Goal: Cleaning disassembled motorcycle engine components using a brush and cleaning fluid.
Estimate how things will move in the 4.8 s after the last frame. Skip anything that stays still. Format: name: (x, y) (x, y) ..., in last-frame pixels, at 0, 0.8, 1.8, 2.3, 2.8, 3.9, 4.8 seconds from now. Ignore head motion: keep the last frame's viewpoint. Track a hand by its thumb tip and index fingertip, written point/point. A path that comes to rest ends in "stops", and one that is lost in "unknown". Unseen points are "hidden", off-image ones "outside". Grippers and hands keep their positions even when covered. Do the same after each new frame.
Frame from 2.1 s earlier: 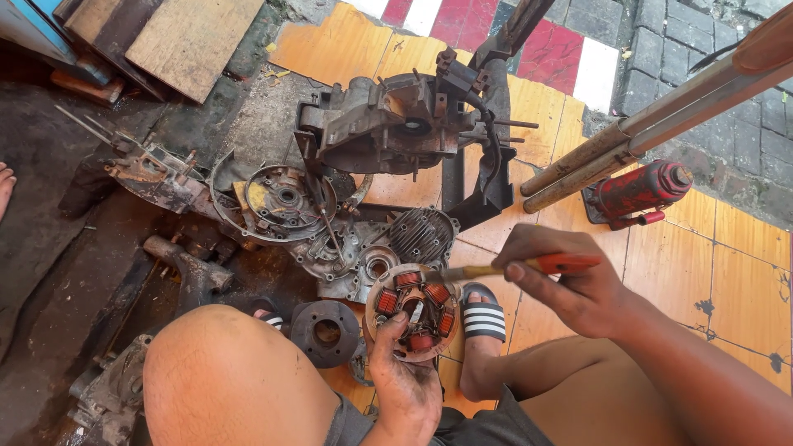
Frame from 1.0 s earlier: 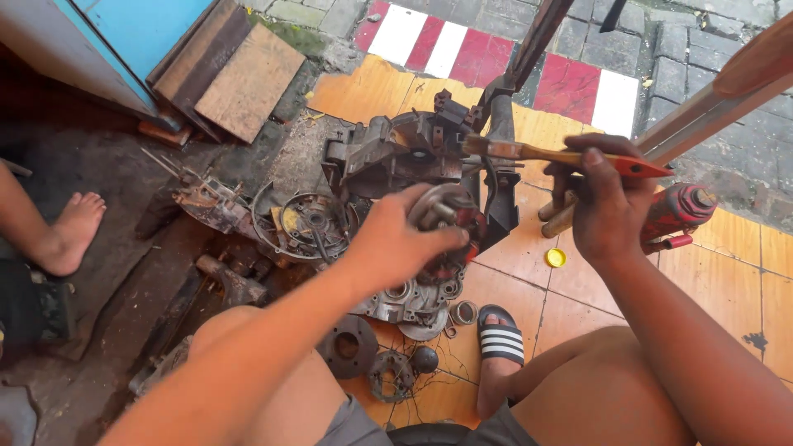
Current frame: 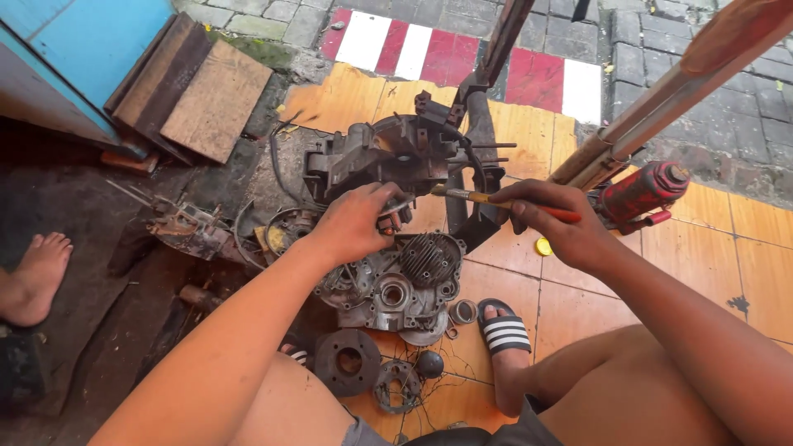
round stator plate with copper coils: (394, 213) (408, 246) (403, 231) (404, 220) (406, 220) (409, 239) (405, 227)
paintbrush with red-orange handle: (502, 202) (511, 229) (512, 245) (500, 264) (510, 247) (484, 261) (500, 243)
left hand: (387, 231)/(401, 200) (411, 267)/(416, 229) (406, 250)/(405, 221) (407, 237)/(400, 208) (408, 238)/(402, 209) (414, 258)/(418, 221) (419, 245)/(413, 212)
right hand: (517, 205)/(494, 197) (517, 234)/(500, 227) (534, 259)/(507, 243) (512, 276)/(490, 269) (528, 262)/(502, 249) (482, 265)/(465, 262) (509, 243)/(492, 244)

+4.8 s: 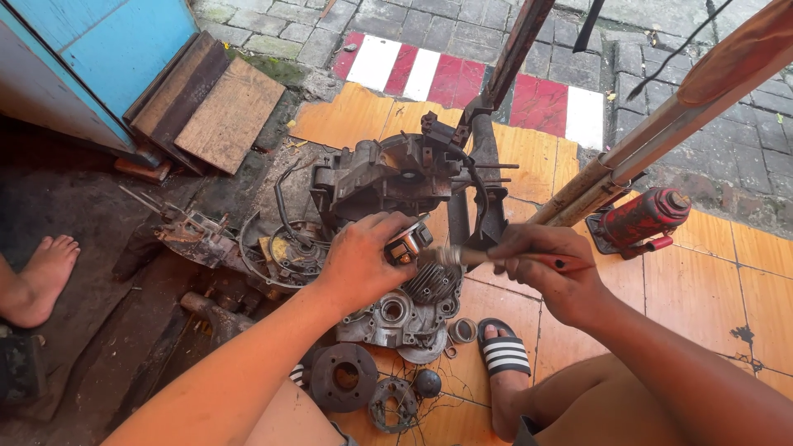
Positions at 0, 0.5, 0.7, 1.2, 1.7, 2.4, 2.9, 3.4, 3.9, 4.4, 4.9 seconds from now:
round stator plate with copper coils: (406, 240) (403, 243) (408, 241) (405, 250) (413, 241) (408, 239) (391, 217) (385, 275) (399, 299) stops
paintbrush with red-orange handle: (498, 258) (492, 255) (493, 266) (493, 242) (519, 219) (502, 243) (511, 243) (495, 289) (495, 282) (503, 278) (510, 277)
left hand: (419, 258)/(415, 225) (419, 258)/(412, 225) (418, 261)/(413, 227) (415, 265)/(415, 235) (421, 263)/(414, 230) (422, 257)/(417, 223) (406, 238)/(391, 207) (380, 288)/(391, 260) (399, 314)/(412, 287) (406, 306)/(418, 286) (402, 319)/(417, 300)
right hand: (507, 258)/(491, 259) (504, 260)/(485, 257) (505, 269)/(485, 269) (506, 244)/(493, 240) (530, 221)/(518, 215) (507, 254)/(493, 244) (513, 248)/(499, 242) (493, 292)/(485, 288) (487, 282)/(485, 278) (493, 278)/(490, 274) (503, 276)/(499, 272)

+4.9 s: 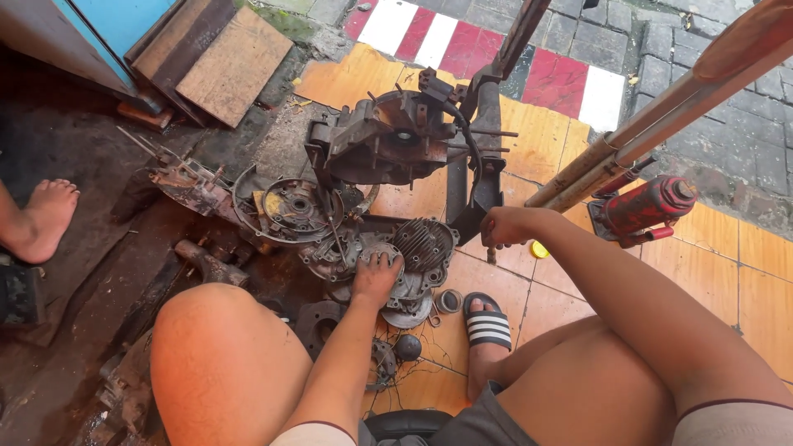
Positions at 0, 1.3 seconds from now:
paintbrush with red-orange handle: (491, 245) (461, 260)
left hand: (381, 279)/(397, 262) (379, 330)/(378, 328)
right hand: (483, 244)/(481, 240) (462, 261)/(461, 263)

